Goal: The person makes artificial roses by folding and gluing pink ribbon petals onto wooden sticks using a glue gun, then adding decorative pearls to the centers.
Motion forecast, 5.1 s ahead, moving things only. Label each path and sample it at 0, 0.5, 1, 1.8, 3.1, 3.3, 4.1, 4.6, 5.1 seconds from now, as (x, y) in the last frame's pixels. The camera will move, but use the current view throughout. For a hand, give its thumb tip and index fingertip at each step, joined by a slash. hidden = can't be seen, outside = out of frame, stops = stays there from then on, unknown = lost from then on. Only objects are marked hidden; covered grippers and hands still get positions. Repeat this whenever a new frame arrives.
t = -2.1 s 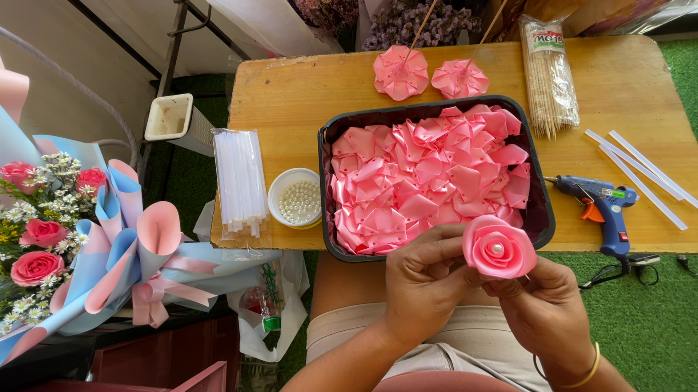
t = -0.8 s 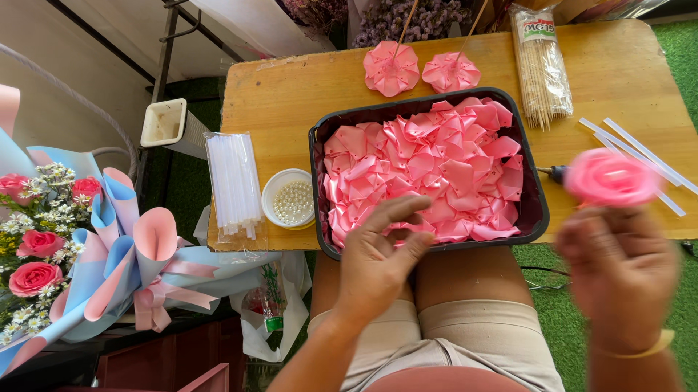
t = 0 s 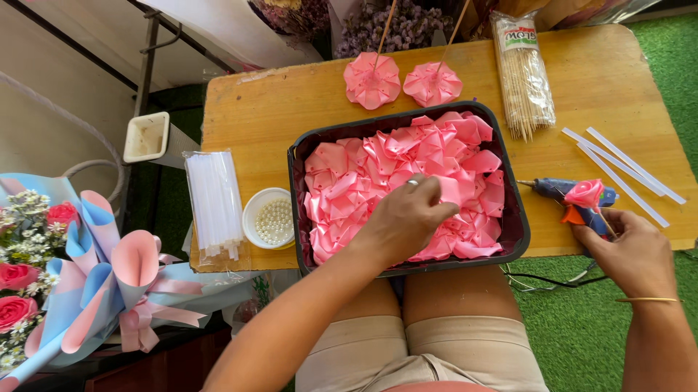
pink ribbon rose on a wooden stick: (585, 194) (663, 244) (593, 289) (617, 250) (570, 285) (553, 287) (524, 299) (521, 297) (515, 292)
blue hot glue gun: (578, 199) (590, 229) (518, 253) (559, 216) (588, 208) stops
folded pink ribbon petal: (449, 192) (425, 227) (425, 240) (434, 260) (491, 261) (499, 272) (490, 278) hidden hidden
left hand: (433, 210)/(439, 210) (408, 239)/(423, 221) (421, 252)/(431, 226) (425, 267)/(435, 247) (479, 283)/(500, 241) (486, 297)/(512, 252) (495, 314)/(518, 250) (497, 343)/(519, 240) (510, 317)/(494, 234)
right hand: (574, 228)/(598, 219) (563, 273)/(603, 266) (530, 274)/(572, 275) (560, 250)/(599, 233) (542, 301)/(544, 274) (529, 301)/(531, 283) (515, 312)/(505, 296) (523, 309)/(511, 297) (508, 316)/(500, 290)

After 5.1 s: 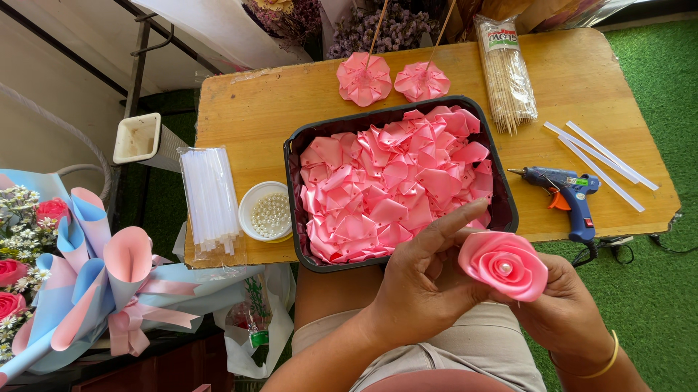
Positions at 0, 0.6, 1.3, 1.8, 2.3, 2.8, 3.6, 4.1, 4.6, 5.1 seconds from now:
pink ribbon rose on a wooden stick: (503, 266) (493, 258) (476, 238) (480, 250) (507, 258) (541, 254) (654, 206) (641, 193) (625, 192) (609, 181)
left hand: (498, 285)/(482, 208) (488, 318)/(477, 210) (474, 252)/(474, 259) (479, 274)/(474, 268) unknown
right hand: (496, 292)/(489, 268) (492, 279)/(478, 263) (483, 260)/(468, 241) (486, 270)/(482, 271) (496, 282)/(499, 261) (511, 279)/(509, 275) (625, 228)/(618, 237) (603, 217)/(619, 221) (590, 213)/(611, 208) (571, 213)/(590, 205)

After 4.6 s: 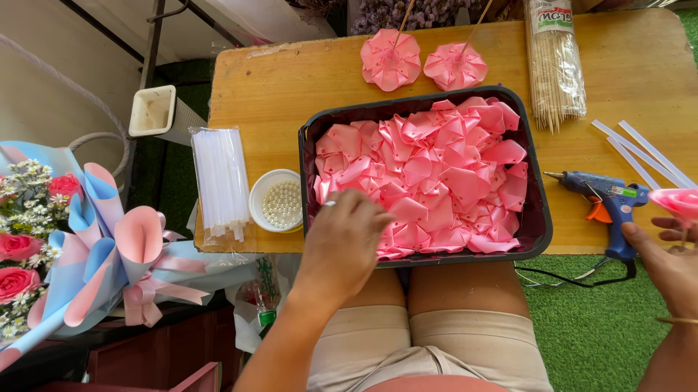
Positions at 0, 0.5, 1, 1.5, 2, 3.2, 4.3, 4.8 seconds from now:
pink ribbon rose on a wooden stick: (678, 203) (661, 189) (672, 241) (623, 266) (642, 246) (640, 181) (588, 304) (574, 303)
blue hot glue gun: (610, 196) (617, 192) (602, 231) (549, 246) (569, 222) (606, 199) stops
folded pink ribbon petal: (407, 209) (410, 199) (428, 214) (434, 227) (443, 240) (471, 292) (525, 286) (522, 288)
left hand: (383, 220)/(382, 213) (405, 205)/(403, 193) (415, 234)/(428, 200) (425, 249)/(440, 214) (432, 262)/(449, 230) (459, 299)/(472, 262) (506, 308)/(552, 255) (524, 318)/(556, 258)
right hand: (632, 223)/(658, 219) (611, 221)/(634, 214) (573, 266)/(617, 275) (541, 270)/(591, 248) (558, 256)/(607, 245) (616, 209)/(624, 210) (554, 324)/(539, 301) (542, 318)/(529, 302)

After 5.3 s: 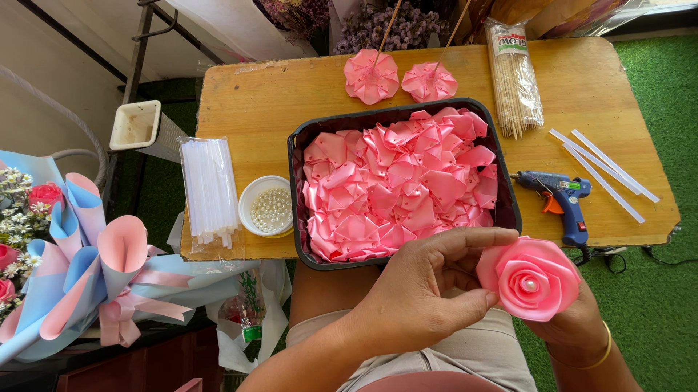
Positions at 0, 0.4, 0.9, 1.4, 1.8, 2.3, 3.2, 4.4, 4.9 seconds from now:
pink ribbon rose on a wooden stick: (531, 280) (530, 281) (514, 277) (498, 274) (499, 272) (493, 234) (528, 247) (640, 197) (584, 251)
blue hot glue gun: (561, 189) (561, 189) (561, 189) (561, 189) (561, 189) (561, 189) (561, 189) (576, 193) (517, 218)
folded pink ribbon petal: hidden hidden hidden hidden hidden hidden hidden (411, 184) (421, 208)
left hand: (502, 298)/(520, 240) (496, 315)/(506, 219) (493, 281)/(461, 206) (495, 283)/(457, 205) (497, 312)/(476, 221) (314, 291)/(351, 297) (423, 336)/(415, 325) (404, 188)/(412, 182) (413, 217)/(415, 191)
right hand: (507, 297)/(499, 291) (515, 285)/(496, 275) (504, 295)/(500, 263) (495, 293)/(491, 267) (494, 299)/(479, 248) (491, 266)/(489, 267) (500, 275)/(510, 229) (563, 232)/(574, 229) (507, 250)/(547, 248)

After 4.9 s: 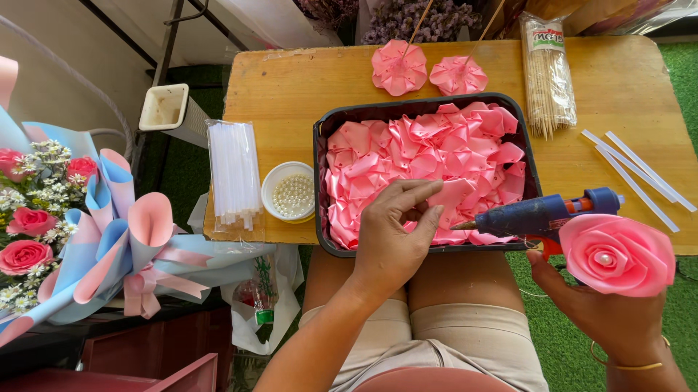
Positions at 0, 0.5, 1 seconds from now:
pink ribbon rose on a wooden stick: (615, 255) (627, 242) (671, 215)
blue hot glue gun: (545, 217) (557, 203) (613, 190)
folded pink ribbon petal: (448, 200) (451, 204) (454, 214)
right hand: (532, 250)/(575, 250) (544, 240)/(579, 230) (589, 228)/(648, 211)

